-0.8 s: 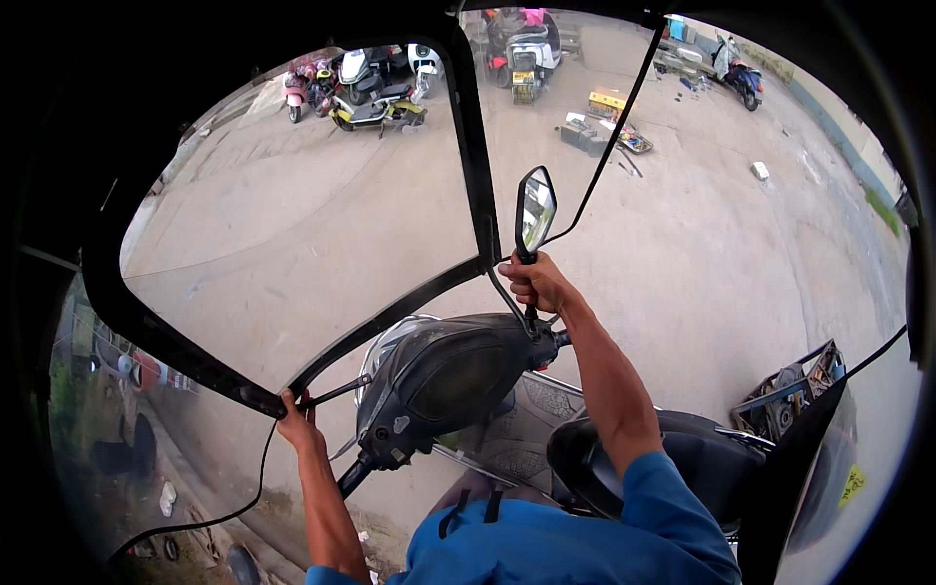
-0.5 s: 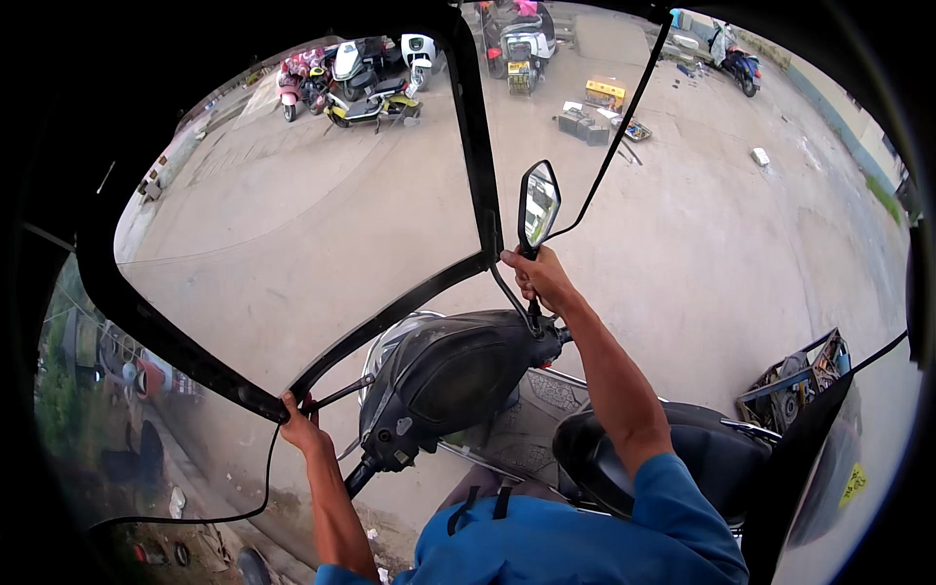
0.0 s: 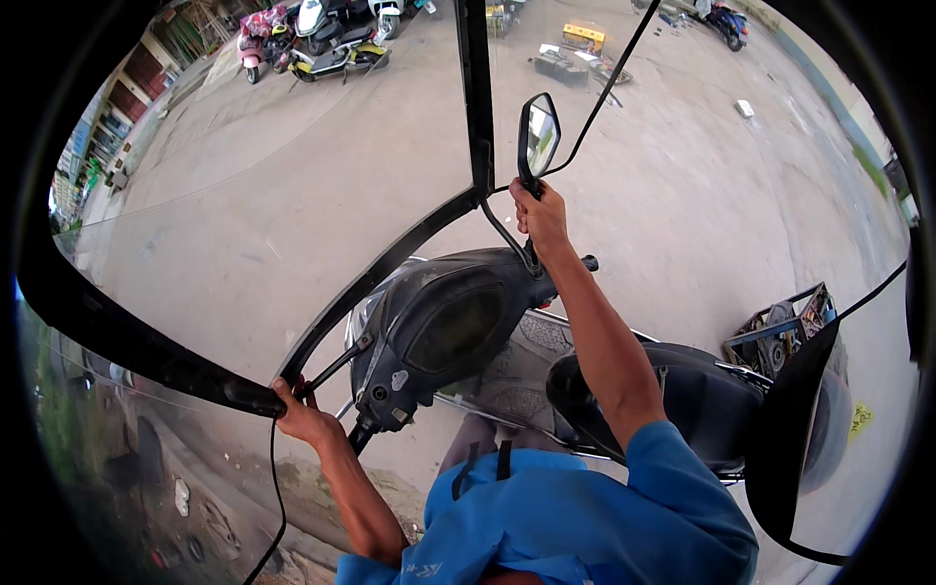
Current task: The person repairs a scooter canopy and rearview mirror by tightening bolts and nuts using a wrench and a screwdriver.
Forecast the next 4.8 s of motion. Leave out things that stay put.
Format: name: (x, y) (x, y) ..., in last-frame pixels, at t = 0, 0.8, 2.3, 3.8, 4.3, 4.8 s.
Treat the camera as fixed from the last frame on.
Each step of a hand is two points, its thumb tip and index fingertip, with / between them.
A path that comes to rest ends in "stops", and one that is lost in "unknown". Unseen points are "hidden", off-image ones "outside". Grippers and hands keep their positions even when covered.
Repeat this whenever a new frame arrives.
black rearview mirror: (540, 137) (531, 130) (534, 131) (620, 176) (618, 191) (623, 189)
left hand: (275, 380)/(278, 379) (260, 366)/(260, 368) (277, 377)/(282, 377) (275, 376)/(276, 376) (278, 374)/(279, 373) (280, 370)/(281, 369)
right hand: (511, 186)/(514, 191) (516, 309)/(528, 275) (518, 143)/(517, 157) (591, 188)/(618, 169) (583, 199)/(634, 183) (562, 184)/(570, 183)

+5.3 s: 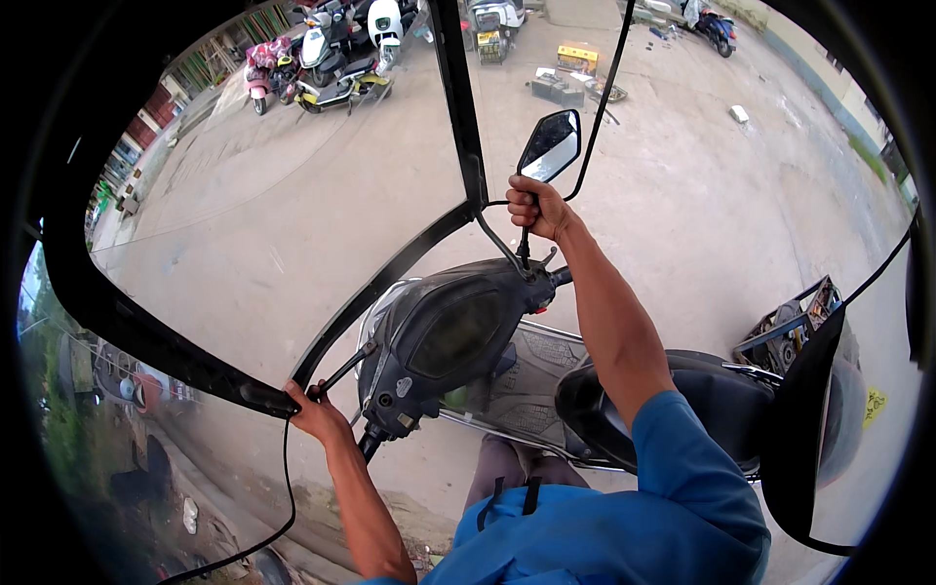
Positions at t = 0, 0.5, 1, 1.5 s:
black rearview mirror: (550, 148) (509, 151) (502, 153) (494, 150)
right hand: (514, 178)/(530, 191) (474, 202)/(495, 199) (492, 190)/(483, 188) (476, 195)/(478, 180)

